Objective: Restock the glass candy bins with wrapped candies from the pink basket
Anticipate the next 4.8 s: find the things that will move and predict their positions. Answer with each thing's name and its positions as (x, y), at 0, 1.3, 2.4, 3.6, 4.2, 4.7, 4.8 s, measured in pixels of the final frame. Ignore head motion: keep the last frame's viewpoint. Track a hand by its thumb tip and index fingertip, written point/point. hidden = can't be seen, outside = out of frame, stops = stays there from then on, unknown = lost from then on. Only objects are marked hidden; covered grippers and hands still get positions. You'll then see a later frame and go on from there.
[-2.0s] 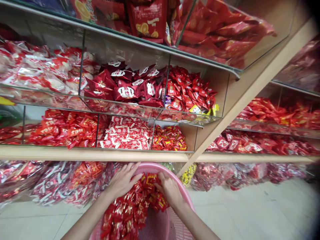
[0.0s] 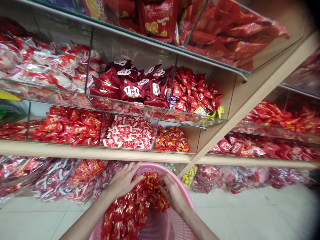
pink plastic basket: (145, 210) (149, 199) (150, 194) (147, 210) (147, 215) stops
left hand: (142, 177)/(141, 162) (140, 176)/(140, 161) (139, 177)/(140, 162) (139, 171)/(140, 161) (139, 172)/(140, 161) unknown
right hand: (161, 185)/(158, 182) (160, 141)/(155, 134) (163, 143)/(161, 138) (162, 139)/(163, 136) (159, 142)/(161, 140) stops

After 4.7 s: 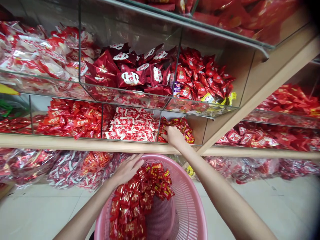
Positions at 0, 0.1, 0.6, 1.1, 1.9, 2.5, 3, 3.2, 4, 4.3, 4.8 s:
pink plastic basket: (151, 203) (151, 203) (151, 203) (151, 204) (152, 205) (151, 206) (151, 206) (151, 206) (154, 193) (153, 183) (155, 174)
handful of red and gold candies: (166, 133) (166, 132) (180, 149) (168, 192) (166, 192) (165, 196) (167, 193) (169, 192) hidden hidden hidden
right hand: (163, 135)/(164, 132) (163, 134)/(164, 133) (175, 153)/(170, 145) (175, 197)/(171, 194) (176, 191)/(171, 189) (171, 200)/(166, 193) (173, 194)/(172, 192) (179, 189)/(178, 188) (180, 140)/(178, 134) (165, 133)/(165, 125) (165, 130)/(166, 125)

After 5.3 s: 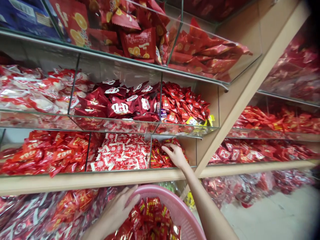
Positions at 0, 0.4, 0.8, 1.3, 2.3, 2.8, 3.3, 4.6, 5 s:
handful of red and gold candies: hidden hidden hidden hidden (171, 155) (174, 157) (173, 157) (175, 232) (170, 234)
left hand: (138, 198)/(138, 186) (141, 183)/(144, 175) (154, 159)/(150, 147) (151, 160)/(150, 148) stops
right hand: (163, 147)/(162, 147) (163, 148)/(162, 148) (164, 146)/(163, 149) (166, 158)/(165, 152) (167, 159)/(166, 154) (173, 164)/(167, 157) (173, 164)/(168, 156) (180, 231)/(174, 222) (182, 228)/(175, 216)

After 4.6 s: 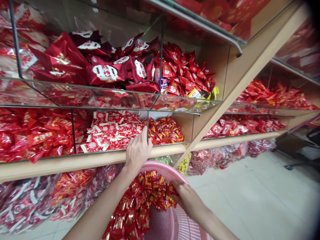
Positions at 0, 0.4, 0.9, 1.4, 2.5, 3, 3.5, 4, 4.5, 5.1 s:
pink plastic basket: (156, 208) (156, 208) (156, 208) (156, 208) (156, 208) (156, 208) (152, 195) (150, 191) stops
left hand: (149, 139)/(146, 127) (149, 140)/(145, 127) (149, 140)/(146, 127) (149, 140)/(146, 126) (149, 140)/(146, 126) (149, 143)/(147, 131) (138, 175)/(139, 169) (141, 167)/(141, 163) (139, 169)/(139, 163) (140, 171)/(139, 162)
right hand: (175, 193)/(170, 187) (177, 190)/(170, 182) (176, 190)/(170, 183) (175, 189)/(169, 187) (173, 187)/(170, 187) (179, 160)/(177, 160) (174, 128)/(170, 128) (170, 130)/(170, 132) (168, 136)/(166, 132) (163, 130)/(166, 130)

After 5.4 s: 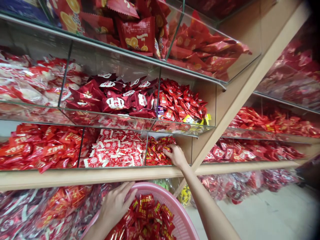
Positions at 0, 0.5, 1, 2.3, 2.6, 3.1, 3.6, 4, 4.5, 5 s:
pink plastic basket: (143, 217) (144, 217) (143, 216) (142, 216) (140, 214) (140, 216) (139, 219) (140, 228) outside outside
handful of red and gold candies: hidden hidden hidden hidden hidden (162, 153) (159, 151) (160, 152) (167, 152) outside
right hand: (165, 150)/(166, 148) (166, 151)/(168, 150) (165, 152)/(166, 152) (164, 156)/(166, 155) (164, 153)/(167, 152) (159, 152)/(161, 154) (154, 155)/(155, 150) (154, 158)/(157, 153) (160, 159)/(163, 157) outside

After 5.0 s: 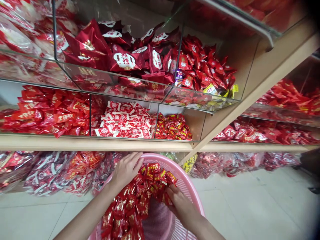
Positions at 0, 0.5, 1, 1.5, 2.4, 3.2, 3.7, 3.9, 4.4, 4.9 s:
pink plastic basket: (147, 203) (147, 204) (147, 205) (146, 206) (143, 213) (144, 213) (144, 208) (144, 205) (149, 197) (150, 192)
handful of red and gold candies: (166, 197) (164, 195) (162, 192) (163, 193) (160, 201) hidden hidden hidden hidden hidden
single red wrapped candy: hidden (163, 230) (163, 230) (163, 230) (163, 230) outside hidden hidden hidden hidden
left hand: (142, 160)/(144, 154) (142, 161)/(144, 154) (142, 161)/(144, 154) (144, 158)/(143, 154) (141, 166)/(142, 165) (160, 164)/(157, 162) (159, 165)/(158, 160) stops
right hand: (172, 204)/(165, 199) (175, 199)/(164, 192) (176, 197)/(166, 189) (168, 191)/(168, 188) (164, 206)/(166, 193) (160, 229)/(159, 230) (171, 186)/(169, 184) (168, 181)/(167, 176) (181, 132)/(181, 131) (180, 134)/(181, 131)

